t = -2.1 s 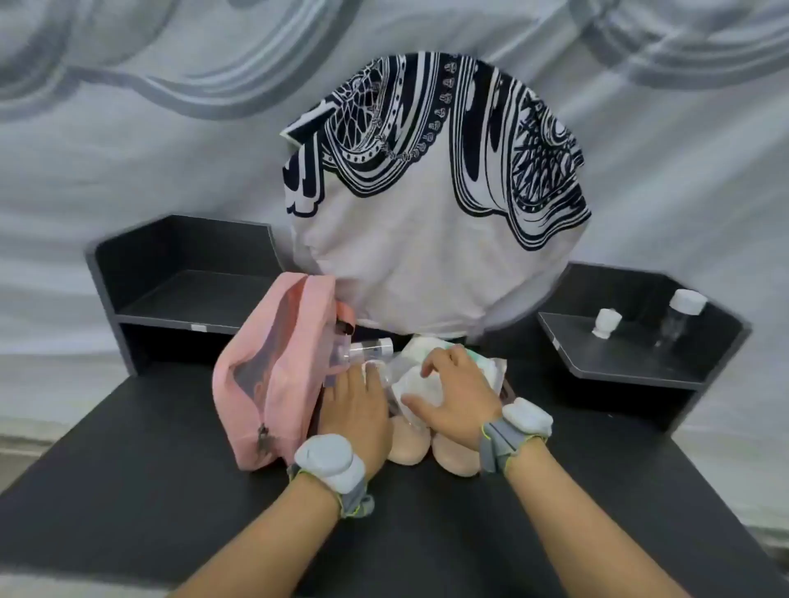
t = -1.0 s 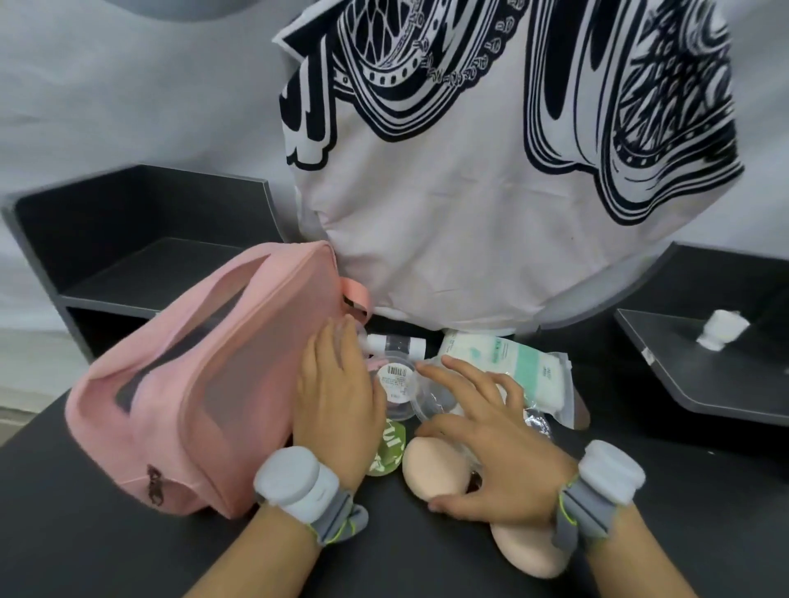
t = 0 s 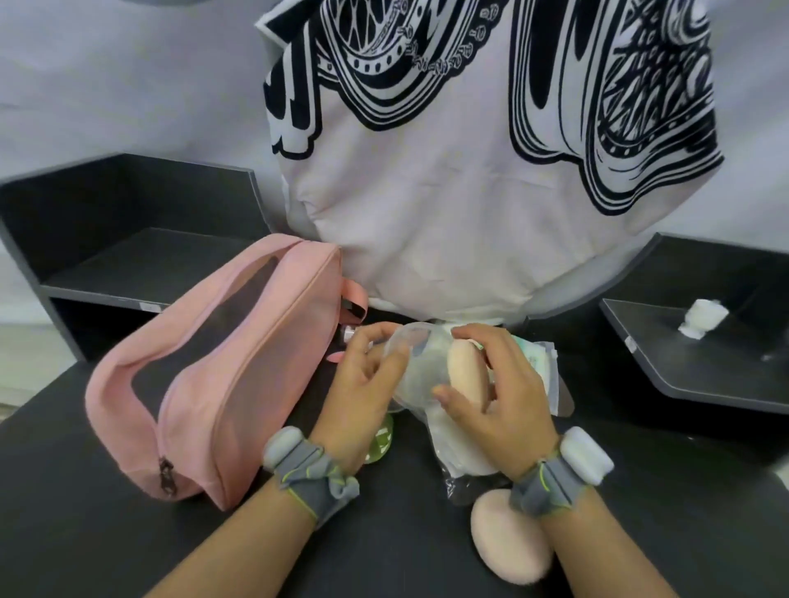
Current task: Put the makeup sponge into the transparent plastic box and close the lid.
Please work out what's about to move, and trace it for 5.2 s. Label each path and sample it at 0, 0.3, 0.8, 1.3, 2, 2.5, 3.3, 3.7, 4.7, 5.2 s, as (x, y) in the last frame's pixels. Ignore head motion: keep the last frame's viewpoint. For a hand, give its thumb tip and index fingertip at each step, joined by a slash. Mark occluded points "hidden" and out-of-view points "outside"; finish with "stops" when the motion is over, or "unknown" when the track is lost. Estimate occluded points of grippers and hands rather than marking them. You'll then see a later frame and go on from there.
beige makeup sponge with yellow patterned back: (467, 375) (468, 379) (491, 364) (479, 361) (463, 357) (431, 368) (388, 347) (422, 384) (430, 348) (424, 349)
round transparent plastic box: (414, 355) (425, 351) (407, 348) (441, 385) (436, 376) (429, 374) (391, 350) (425, 388) (429, 348) (424, 349)
left hand: (411, 342)/(414, 332) (422, 338)/(424, 314) (422, 333)/(409, 276) (449, 393)/(457, 335) (426, 347)/(426, 332) (444, 372)/(438, 310) (390, 333)/(393, 294) (422, 354)/(428, 320) (414, 340)/(432, 327) (394, 314)/(421, 324)
right hand: (429, 379)/(449, 334) (421, 401)/(451, 322) (457, 356)/(467, 307) (482, 339)/(493, 340) (470, 344)/(488, 330) (448, 359)/(460, 348) (468, 359)/(441, 348) (480, 339)/(467, 312) (465, 350)/(459, 341) (463, 353)/(453, 338)

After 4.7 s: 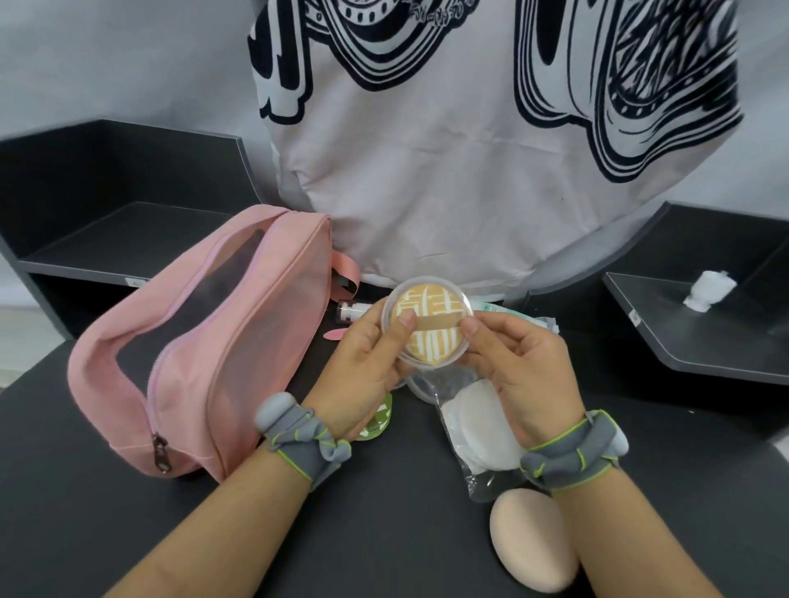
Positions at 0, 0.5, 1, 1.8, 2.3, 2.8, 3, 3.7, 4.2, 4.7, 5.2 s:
pink cosmetic bag: (207, 343) (207, 343) (207, 343) (207, 343) (196, 368) (247, 341) (253, 347) (266, 354) (268, 354) (130, 363) (220, 344)
beige makeup sponge with yellow patterned back: (429, 323) (424, 324) (432, 313) (441, 285) (422, 279) (351, 261) (315, 236) hidden hidden hidden hidden
round transparent plastic box: (428, 323) (424, 324) (432, 313) (444, 285) (424, 279) (353, 261) (317, 236) hidden hidden hidden hidden
left hand: (413, 315)/(431, 302) (391, 288)/(420, 298) (402, 299)/(419, 292) (401, 317)/(420, 285) (285, 230)/(320, 212) (236, 290)/(238, 279) (270, 316)/(247, 259) (236, 288)/(250, 223) (239, 299)/(254, 239) (304, 281)/(335, 240) (392, 379)/(373, 322)
right hand: (465, 325)/(459, 316) (464, 327)/(453, 312) (469, 321)/(461, 309) (471, 314)/(475, 298) (460, 286)/(470, 289) (388, 260)/(404, 269) (346, 231)/(367, 248) (245, 323)/(271, 328) (292, 348)/(296, 347) (449, 319)/(412, 317) (438, 390)/(446, 338)

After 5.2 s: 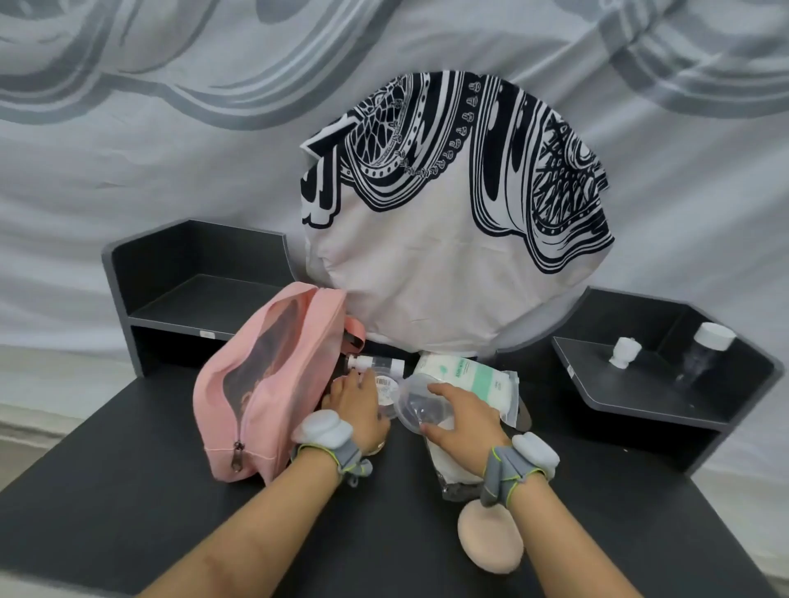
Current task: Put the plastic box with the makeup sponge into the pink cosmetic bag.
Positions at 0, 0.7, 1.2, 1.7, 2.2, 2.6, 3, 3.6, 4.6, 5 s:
beige makeup sponge with green patterned back: (361, 438) (361, 438) (361, 438) (367, 438) (404, 391) (400, 359) (397, 385) (406, 388) (418, 368) (420, 367)
round transparent plastic box: (383, 393) (370, 335) (382, 372) (365, 362) (360, 362) (389, 384) (392, 391) (406, 393) (416, 371) (420, 368)
left hand: (386, 413)/(372, 369) (393, 342)/(361, 318) (367, 342)/(401, 346) (375, 339)/(369, 333) (367, 330)/(366, 331) (382, 339)/(410, 350) (397, 367)/(410, 362) (395, 363)/(426, 374) (406, 367)/(421, 362) (403, 364)/(412, 360)
right hand: (420, 420)/(427, 381) (397, 398)/(415, 352) (393, 381)/(385, 365) (350, 461)/(362, 416) (413, 385)/(408, 379) (400, 363)/(396, 350) (391, 386)/(387, 372) (455, 369)/(449, 325) (439, 375)/(430, 382) (448, 362)/(433, 370)

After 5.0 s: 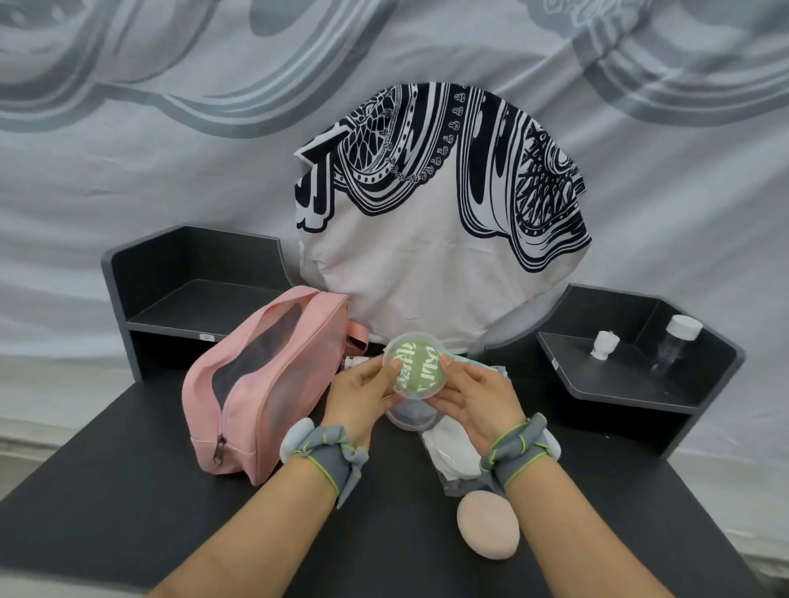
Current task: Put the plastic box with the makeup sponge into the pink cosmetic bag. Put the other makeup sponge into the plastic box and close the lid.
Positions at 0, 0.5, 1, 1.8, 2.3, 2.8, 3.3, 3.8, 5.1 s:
pink cosmetic bag: (265, 380) (283, 383) (285, 386) (321, 395) (324, 395) (315, 388) (258, 382) (265, 386) (265, 386)
beige makeup sponge with green patterned back: (415, 364) (415, 356) (340, 329) (308, 383) (298, 402) hidden hidden hidden hidden
beige makeup sponge with green patterned back: (488, 524) (488, 524) (488, 524) (488, 524) (488, 524) (488, 524) (488, 524) (488, 524) (478, 428)
round transparent plastic box: (415, 365) (416, 356) (346, 330) (316, 381) (308, 400) hidden hidden hidden hidden
round transparent plastic box: (413, 412) (413, 412) (413, 412) (413, 412) (413, 412) (413, 412) (413, 412) (413, 412) (385, 357)
left hand: (400, 361)/(408, 358) (295, 295)/(308, 292) (273, 333)/(297, 323) (275, 363)/(298, 321) (273, 366)/(310, 343) (264, 353)/(288, 336) (344, 346)/(359, 331) (415, 432)/(406, 382) (401, 345)/(379, 338)
right hand: (441, 358)/(428, 367) (442, 350)/(430, 361) (375, 320)/(364, 346) (320, 351)/(340, 386) (339, 361)/(327, 368) (322, 389)/(278, 370) (444, 371)/(403, 349) (464, 466)/(469, 445) (490, 409)/(473, 417)

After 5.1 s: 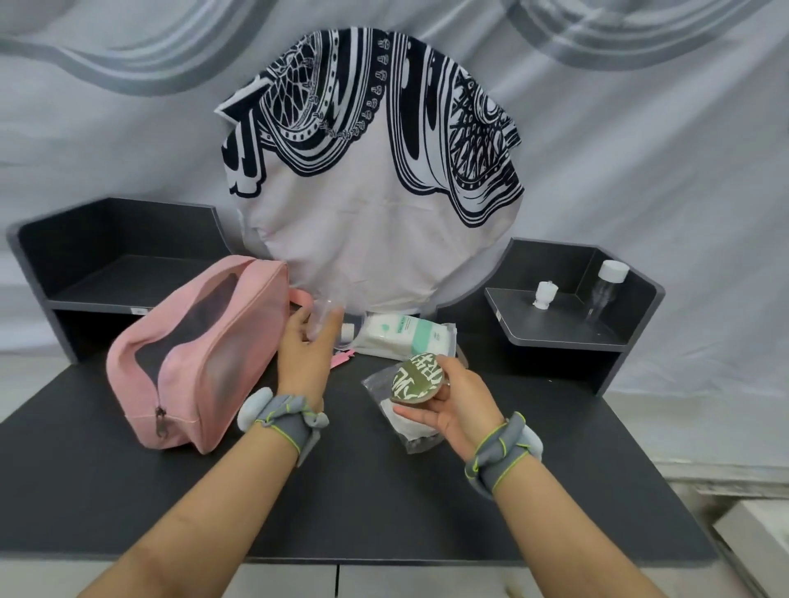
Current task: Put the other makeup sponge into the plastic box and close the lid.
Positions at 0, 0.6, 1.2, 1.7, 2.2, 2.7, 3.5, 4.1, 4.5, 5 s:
pink cosmetic bag: (200, 353) (200, 353) (200, 353) (200, 353) (200, 353) (200, 353) (200, 353) (200, 353) (212, 358) (256, 356)
beige makeup sponge with green patterned back: (418, 379) (386, 336) (363, 348) (367, 343) (361, 346) (361, 341) (364, 343) (279, 292) (207, 295) (258, 337)
round transparent plastic box: (324, 317) (362, 344) (368, 357) (369, 346) (364, 344) (363, 342) (368, 345) (289, 293) (222, 296) (269, 338)
left hand: (339, 304)/(321, 300) (346, 341)/(369, 337) (368, 346)/(389, 345) (366, 331)/(380, 332) (334, 315)/(378, 335) (344, 336)/(374, 343) (344, 360)/(361, 329) (283, 292)/(284, 256) (163, 322)/(192, 308) (192, 329)/(222, 302)
right hand: (429, 359)/(413, 368) (400, 324)/(390, 323) (367, 330)/(371, 321) (420, 318)/(440, 291) (388, 337)/(373, 320) (399, 353)/(369, 346) (375, 356)/(361, 328) (318, 305)/(299, 272) (246, 305)/(221, 275) (283, 316)/(258, 306)

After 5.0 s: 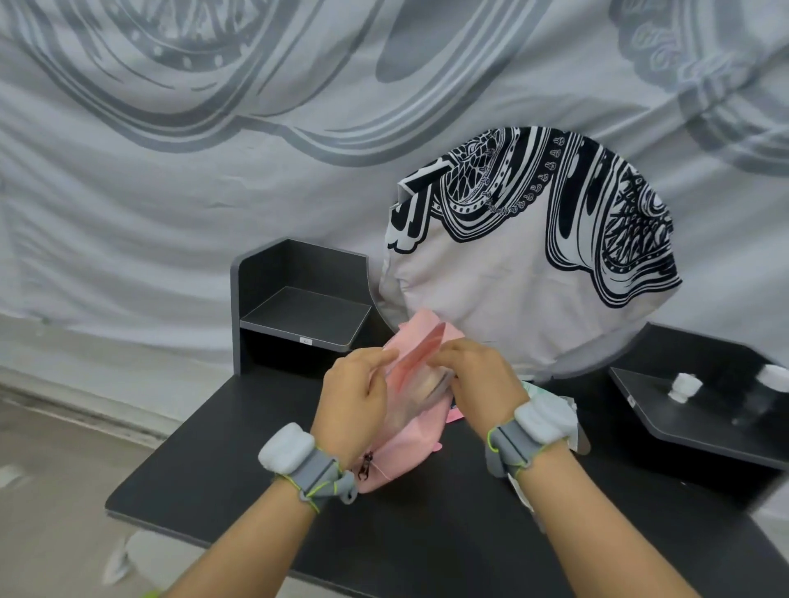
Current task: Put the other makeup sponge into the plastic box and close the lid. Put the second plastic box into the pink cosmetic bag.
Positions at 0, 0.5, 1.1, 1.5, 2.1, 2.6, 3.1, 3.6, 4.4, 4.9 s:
pink cosmetic bag: (404, 401) (407, 401) (407, 391) (374, 380) (374, 385) (386, 389) (413, 407) (413, 411) (385, 395) (383, 394)
clear packet of white cotton pads: (523, 491) (523, 491) (523, 491) (523, 491) (564, 493) (565, 393) (475, 382) (440, 397) hidden hidden
left hand: (373, 371)/(395, 349) (380, 368)/(404, 348) (381, 358)/(401, 338) (408, 333)/(402, 320) (384, 326)/(393, 301) (382, 352)/(390, 345) (413, 363)/(424, 349) (411, 359)/(429, 350) (376, 347)/(381, 341) (394, 348)/(381, 344)
right hand: (451, 372)/(421, 357) (437, 367)/(421, 360) (458, 380)/(426, 361) (521, 457)/(539, 422) (553, 478)/(569, 455) (553, 376)/(574, 389) (474, 364)/(499, 361) (450, 361)/(455, 368) (458, 401)/(440, 398) (422, 437)/(415, 427)

